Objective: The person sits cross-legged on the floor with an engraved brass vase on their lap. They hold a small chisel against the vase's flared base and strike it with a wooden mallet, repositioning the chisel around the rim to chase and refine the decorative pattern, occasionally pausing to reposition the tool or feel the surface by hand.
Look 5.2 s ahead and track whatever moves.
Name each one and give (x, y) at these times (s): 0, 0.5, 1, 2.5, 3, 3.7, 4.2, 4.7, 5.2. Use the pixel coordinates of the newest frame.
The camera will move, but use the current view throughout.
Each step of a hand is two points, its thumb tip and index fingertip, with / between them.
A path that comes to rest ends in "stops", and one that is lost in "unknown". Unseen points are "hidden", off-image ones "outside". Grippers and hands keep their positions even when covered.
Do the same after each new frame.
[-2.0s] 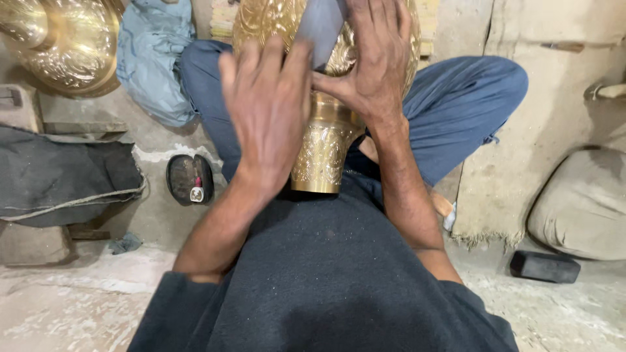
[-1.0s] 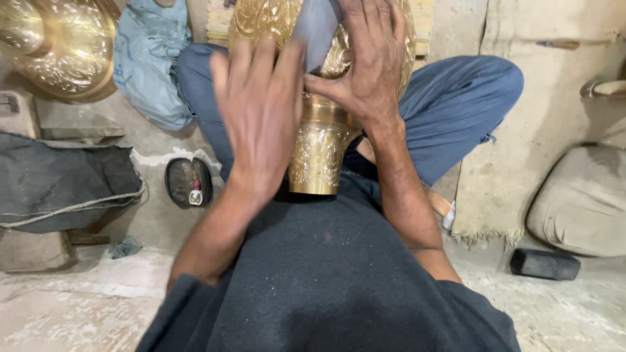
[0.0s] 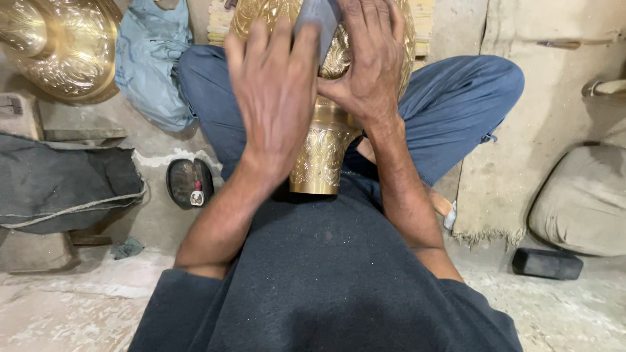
small steel chisel: hidden hidden hidden (291, 57) (327, 101) (325, 111) (325, 112) (327, 108) (328, 107)
gray sharpening stone: (319, 24) (322, 32) (314, 27) (328, 26) (330, 34) stops
left hand: (299, 60)/(299, 42) (299, 60)/(298, 44) (303, 68)/(296, 42) (284, 75)/(289, 49) (334, 113)/(330, 91) (332, 120)/(327, 97) stops
right hand: (302, 74)/outside (300, 76)/outside (293, 73)/outside (301, 77)/outside (353, 99)/(354, 79) (348, 101)/(347, 87) stops

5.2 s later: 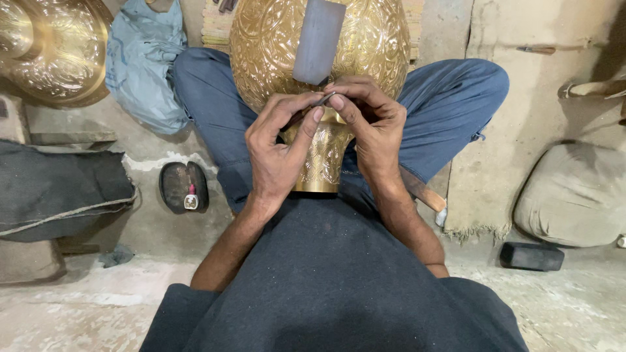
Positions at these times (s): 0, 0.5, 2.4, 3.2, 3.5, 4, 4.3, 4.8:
small steel chisel: (318, 103) (317, 106) hidden (290, 132) (304, 126) (295, 129) (313, 129) (343, 121)
wooden mallet stick: (421, 191) (421, 191) (393, 157) (415, 129) (390, 124) (382, 129) (377, 113) (395, 119)
right hand: (335, 102)/(334, 90) (335, 102)/(334, 92) (388, 170)/(402, 153) (389, 141)/(421, 128) (390, 140)/(407, 118) (386, 150)/(397, 119) (395, 132)/(403, 104) (401, 140)/(409, 110)

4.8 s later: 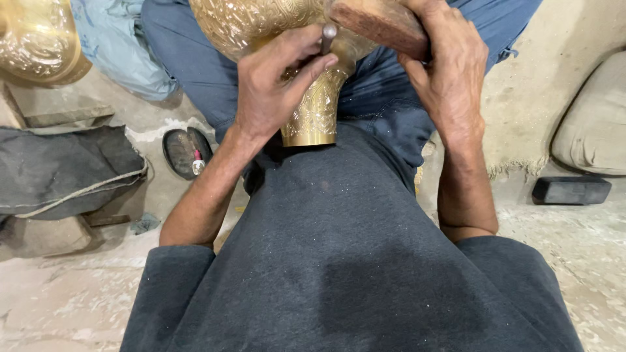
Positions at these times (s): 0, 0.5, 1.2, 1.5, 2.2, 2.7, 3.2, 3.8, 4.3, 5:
small steel chisel: (326, 43) (344, 37) (349, 36) (339, 46) (351, 36) (350, 35) (345, 39) (342, 39) (339, 47) (340, 42)
wooden mallet stick: (389, 25) (410, 15) (429, 7) (413, 22) (439, 8) (453, 7) (416, 12) (464, 8) (409, 22) (538, 5)
left hand: (333, 65)/(327, 31) (347, 63)/(348, 30) (346, 66)/(349, 22) (348, 65)/(346, 31) (350, 63)/(352, 24) (350, 62)/(348, 22) (347, 65)/(349, 23) (345, 67)/(344, 30) (342, 69)/(342, 26) (340, 69)/(340, 27)
right hand: (405, 58)/(412, 10) (427, 47)/outside (441, 35)/outside (444, 41)/outside (458, 37)/outside (454, 36)/outside (463, 40)/outside (441, 26)/outside (451, 50)/(466, 9) outside

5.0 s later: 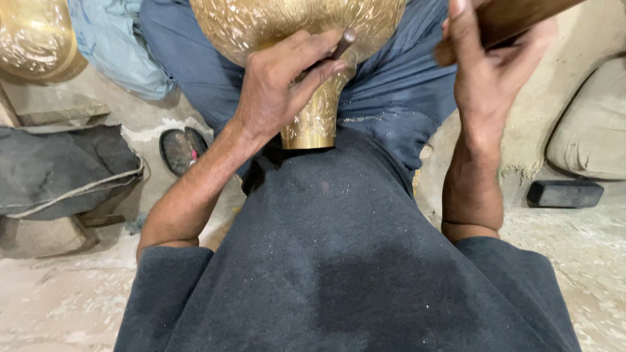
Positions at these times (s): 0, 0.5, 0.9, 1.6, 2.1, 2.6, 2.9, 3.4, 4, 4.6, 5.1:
small steel chisel: (340, 48) (339, 48) (334, 55) (334, 59) (337, 59) (339, 58) (337, 57) (323, 51) (321, 53) (318, 64) (323, 58)
wooden mallet stick: (507, 20) (413, 27) (393, 36) (393, 40) (400, 40) (496, 34) (492, 27) (458, 15) (440, 23) (377, 39) (461, 28)
left hand: (340, 72)/(340, 36) (341, 73)/(340, 34) (340, 70)/(336, 37) (341, 74)/(343, 40) (341, 76)/(342, 46) (341, 77)/(348, 40) (337, 76)/(343, 42) (327, 75)/(321, 44) (325, 74)/(318, 45) (326, 77)/(320, 47) (326, 79)/(322, 48)
right hand: outside (435, 44)/(451, 9) (423, 46)/(444, 13) (418, 49)/(440, 17) (424, 49)/(438, 29) (447, 23)/(452, 23) (441, 30)/(466, 23) (417, 27)/(441, 1) (415, 29)/(432, 17) (412, 46)/(430, 18) (424, 43)/(443, 9)

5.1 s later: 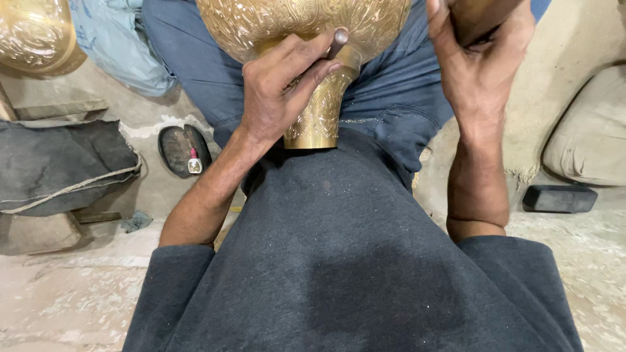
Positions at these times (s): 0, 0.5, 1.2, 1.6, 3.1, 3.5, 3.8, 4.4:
small steel chisel: (335, 47) (336, 45) (336, 47) (329, 54) (339, 46) (348, 44) stops
wooden mallet stick: (479, 18) (438, 15) (411, 21) (389, 28) (402, 20) (419, 15) (423, 16) (441, 16)
right hand: (439, 33)/outside (442, 32)/outside (430, 33)/(457, 5) (430, 43)/(443, 2) (426, 54)/(436, 10) (445, 40)/(464, 1) (431, 34)/(455, 6) (437, 40)/(454, 12)

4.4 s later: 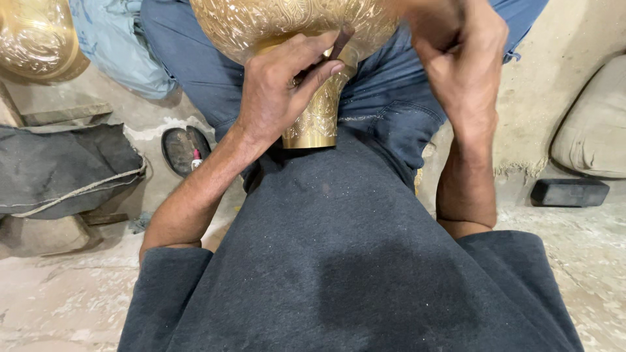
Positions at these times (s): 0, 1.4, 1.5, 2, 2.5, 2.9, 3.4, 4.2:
wooden mallet stick: (430, 18) (492, 27) (483, 30) (394, 34) (411, 25) (403, 27) (445, 27) (427, 35)
right hand: (428, 41)/(442, 13) (442, 15)/outside (441, 23)/(467, 4) (418, 40)/(453, 8) (439, 24)/outside (424, 35)/(448, 26) (414, 48)/(434, 20) (405, 59)/(432, 32)

